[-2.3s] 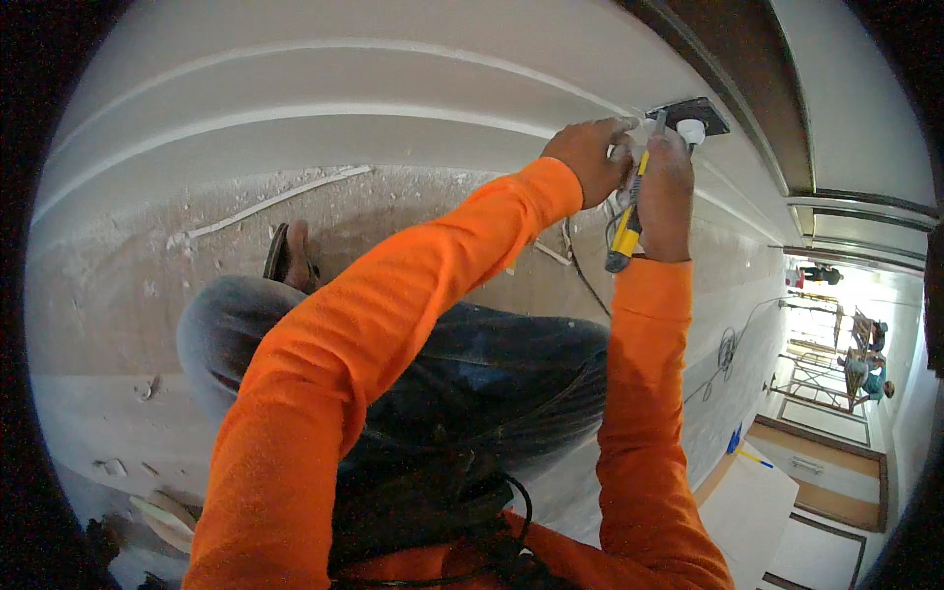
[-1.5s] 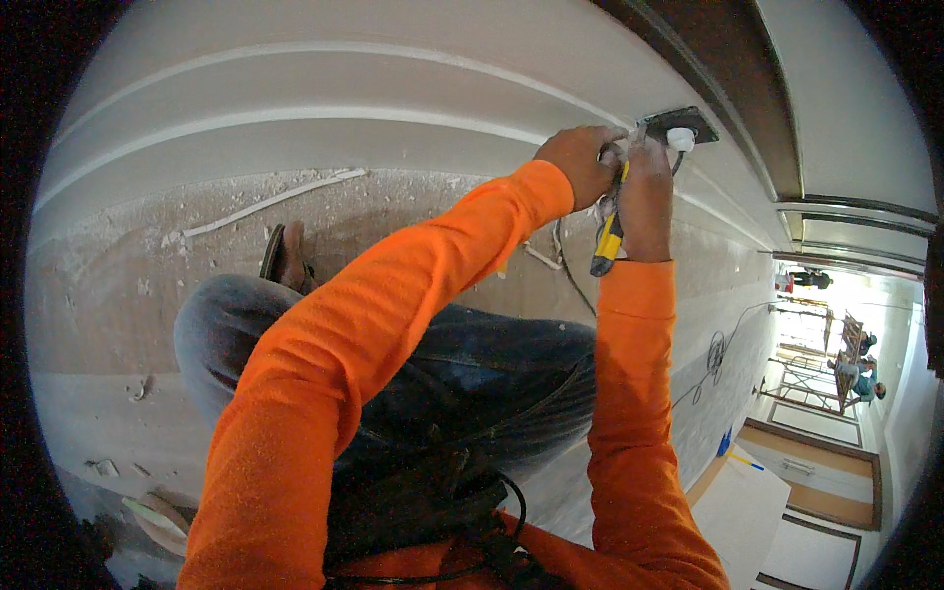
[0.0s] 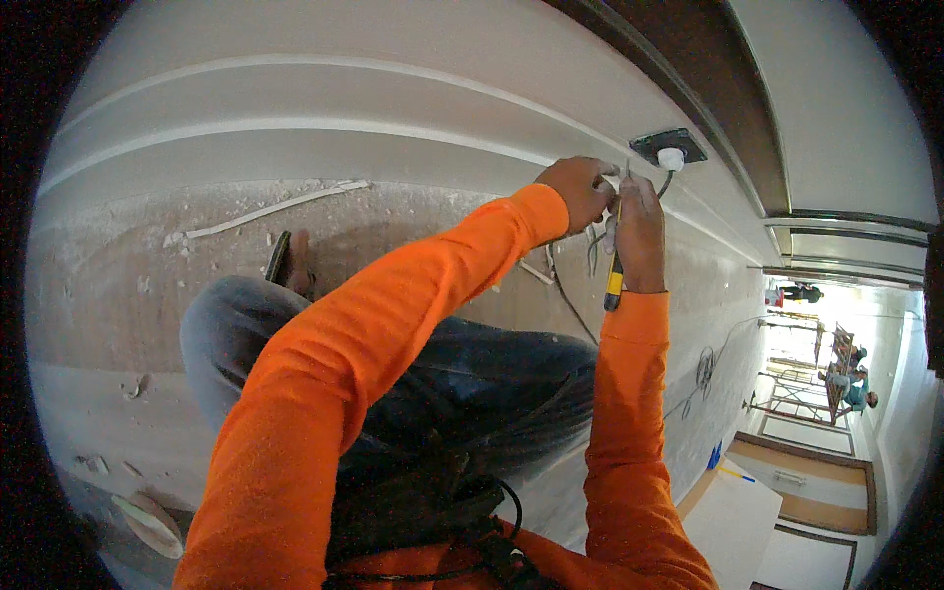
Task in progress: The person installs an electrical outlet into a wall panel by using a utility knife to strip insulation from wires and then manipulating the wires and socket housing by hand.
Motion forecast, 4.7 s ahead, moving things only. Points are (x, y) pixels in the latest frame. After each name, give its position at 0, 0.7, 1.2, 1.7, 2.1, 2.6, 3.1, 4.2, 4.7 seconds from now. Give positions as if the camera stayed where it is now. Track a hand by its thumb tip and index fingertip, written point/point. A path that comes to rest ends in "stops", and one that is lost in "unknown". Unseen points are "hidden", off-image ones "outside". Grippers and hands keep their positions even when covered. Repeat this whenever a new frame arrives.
yellow and black utility knife: (617, 258) (619, 271) (617, 248) (564, 188) (545, 116) (550, 102) stops
left hand: (611, 189)/(614, 177) (620, 185)/(602, 181) (561, 217)/(542, 217) (539, 219)/(521, 215) (492, 140)/(478, 125) (475, 125)/(474, 104) (485, 131)/(474, 107) (499, 128)/(486, 102) (501, 127)/(484, 104)
right hand: (621, 189)/(618, 178) (630, 207)/(615, 210) (661, 199)/(630, 187) (635, 151)/(627, 132) (605, 120)/(610, 117) (601, 107)/(619, 114) stops

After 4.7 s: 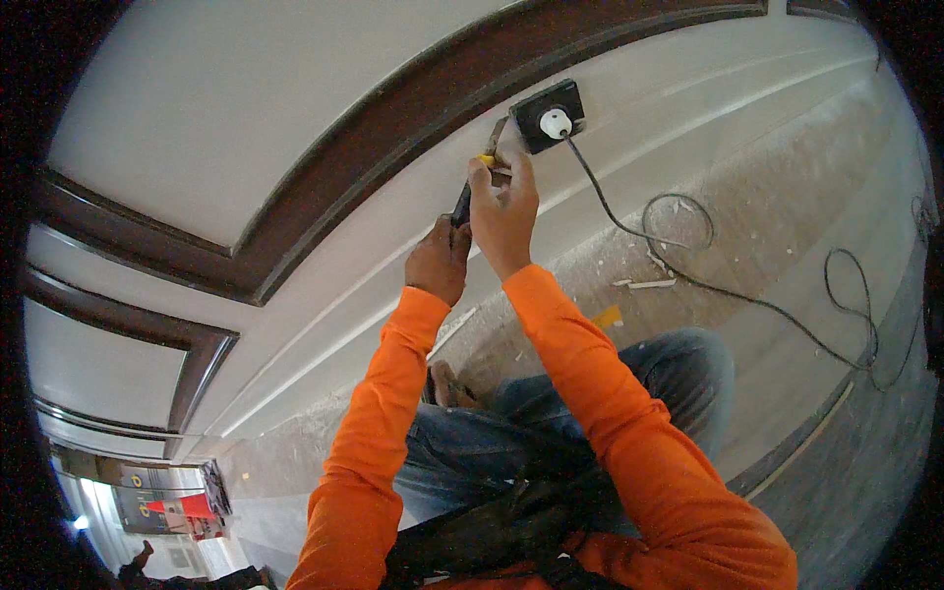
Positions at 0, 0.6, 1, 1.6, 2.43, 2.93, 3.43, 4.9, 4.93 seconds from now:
yellow and black utility knife: (466, 198) (467, 198) (467, 196) (468, 197) (458, 209) (458, 207) (454, 207) (586, 177) (586, 177)
left hand: (466, 234)/(454, 227) (471, 234)/(457, 224) (471, 234)/(457, 226) (469, 228)/(455, 229) (458, 240)/(448, 243) (450, 235)/(440, 234) (452, 235)/(440, 228) (560, 199)/(514, 138) (560, 200)/(516, 139)
right hand: (474, 165)/(495, 151) (474, 165)/(494, 150) (477, 161)/(496, 147) (478, 165)/(496, 152) (476, 170)/(489, 164) (475, 171)/(488, 165) (475, 166)/(490, 164) (598, 121)/(573, 127) (598, 121)/(573, 129)

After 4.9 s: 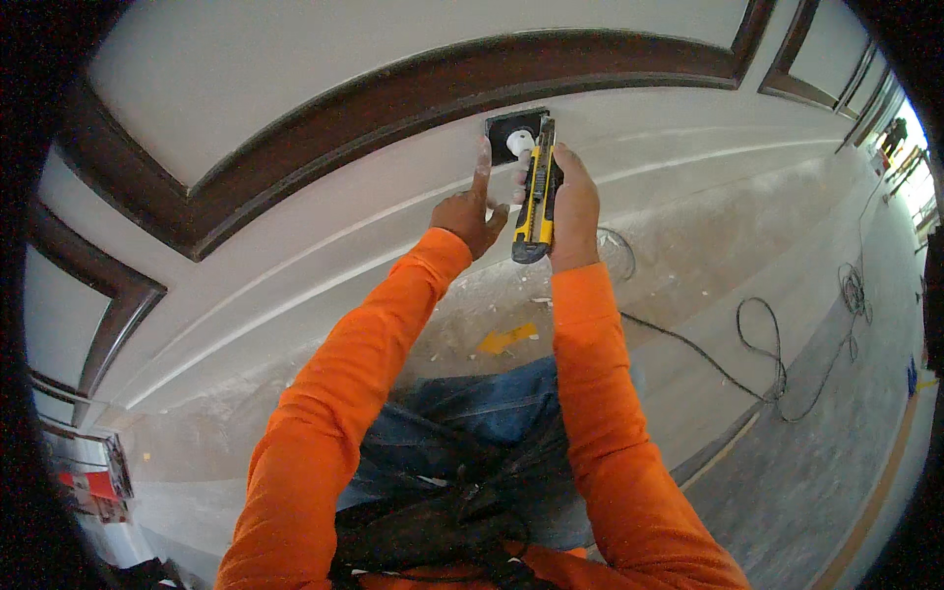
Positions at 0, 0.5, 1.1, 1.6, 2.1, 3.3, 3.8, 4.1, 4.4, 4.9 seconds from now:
yellow and black utility knife: (537, 195) (607, 132) (582, 110) (559, 91) (551, 91) (601, 101) (553, 184) (535, 191) (529, 194) (520, 181)
left hand: (504, 212)/(479, 149) (479, 293)/(474, 277) (461, 342)/(460, 333) (464, 342)/(458, 333) (466, 344)/(460, 332) (469, 337)/(461, 325) (498, 171)/(522, 122) (458, 158)/(475, 129) (466, 158)/(467, 129) (468, 167)/(470, 130)
right hand: (561, 148)/(536, 150) (594, 137)/(594, 122) (543, 93)/(531, 81) (551, 86)/(540, 76) (533, 91)/(526, 79) (588, 108)/(578, 86) (579, 137)/(562, 133) (556, 136)/(546, 133) (551, 139)/(542, 134) (545, 123)/(528, 126)

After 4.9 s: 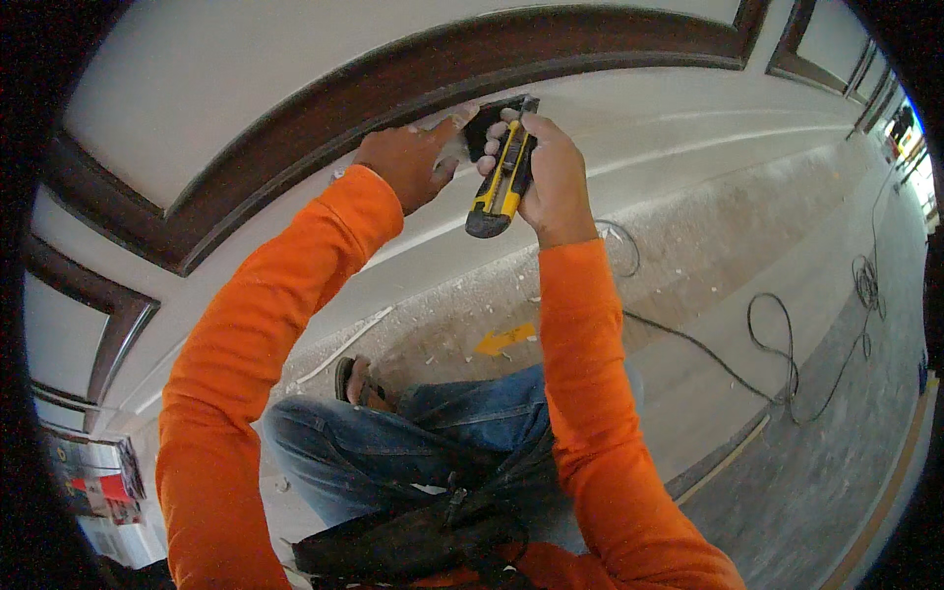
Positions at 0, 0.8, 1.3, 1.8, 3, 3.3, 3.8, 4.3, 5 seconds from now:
yellow and black utility knife: (503, 177) (501, 197) (543, 199) (511, 186) (378, 162) (379, 153) (378, 145) (379, 132) (392, 127)
left hand: (448, 164)/(449, 124) (453, 166)/(460, 119) (487, 161)/(500, 106) (457, 163)/(475, 108) (363, 197)/(344, 173) (356, 182)/(343, 158) (356, 176)/(346, 147) (356, 164)/(348, 131) (366, 157)/(360, 124)
right hand: (526, 112)/(509, 116) (498, 121)/(483, 134) (564, 130)/(540, 131) (546, 127)/(519, 130) (419, 122)/(419, 133) (426, 115)/(421, 123) (429, 110)/(423, 119) (427, 102)/(424, 112) (444, 96)/(429, 111)

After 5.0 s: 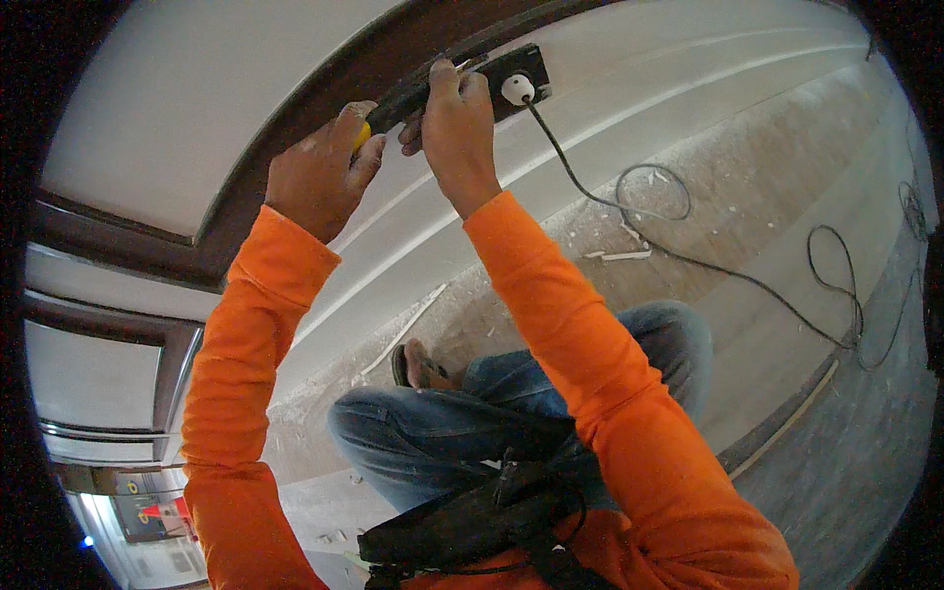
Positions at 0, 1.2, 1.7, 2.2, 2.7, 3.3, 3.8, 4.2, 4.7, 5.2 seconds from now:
yellow and black utility knife: (398, 105) (386, 118) (436, 150) (385, 237) (403, 143) (399, 114) (244, 425) (254, 396) (362, 198) (649, 34)
left hand: (378, 140)/(364, 109) (358, 164)/(369, 129) (400, 235)/(359, 190) (270, 411)/(251, 392) (408, 449)/(396, 442) (454, 554)/(440, 545) (467, 554)/(449, 545) (458, 559)/(443, 549) (449, 554)/(436, 551) (350, 332)/(337, 334)
right hand: (444, 62)/(434, 81) (434, 84)/(430, 84) (461, 130)/(461, 84) (360, 196)/(353, 196) (346, 30)/(358, 42) (403, 129)/(405, 109) (253, 433)/(250, 425) (249, 440)/(249, 424) (339, 220)/(325, 158) (629, 22)/(632, 34)

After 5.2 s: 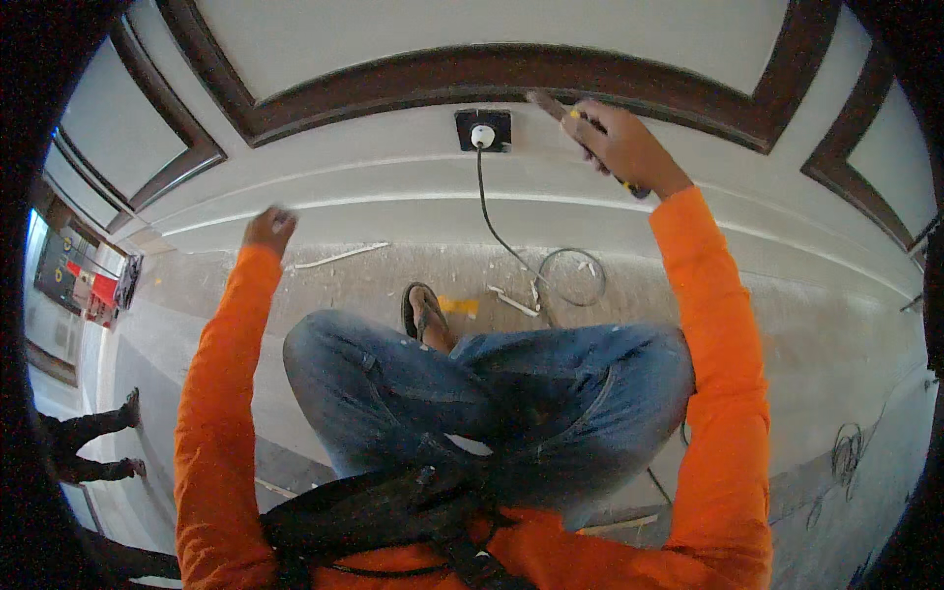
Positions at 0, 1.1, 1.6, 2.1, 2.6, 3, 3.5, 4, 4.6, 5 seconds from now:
yellow and black utility knife: (593, 140) (581, 163) (529, 96) (479, 94) (491, 99) (482, 97) (467, 96) (479, 98) (476, 99) (461, 98)
left hand: (302, 222)/(295, 219) (528, 181)/(518, 178) (577, 160)/(567, 164) (536, 130)/(529, 126) (536, 127)/(515, 112) (537, 130)/(510, 112) (535, 132)/(508, 114) (535, 133)/(503, 117) stops
right hand: (574, 124)/(585, 135) (568, 150)/(574, 161) (534, 101)/(516, 86) (508, 84)/(475, 84) (520, 83)/(488, 84) (507, 78)/(480, 81) (490, 80)/(472, 81) (496, 80)/(480, 82) (493, 81)/(480, 81) (481, 81)/(468, 81)

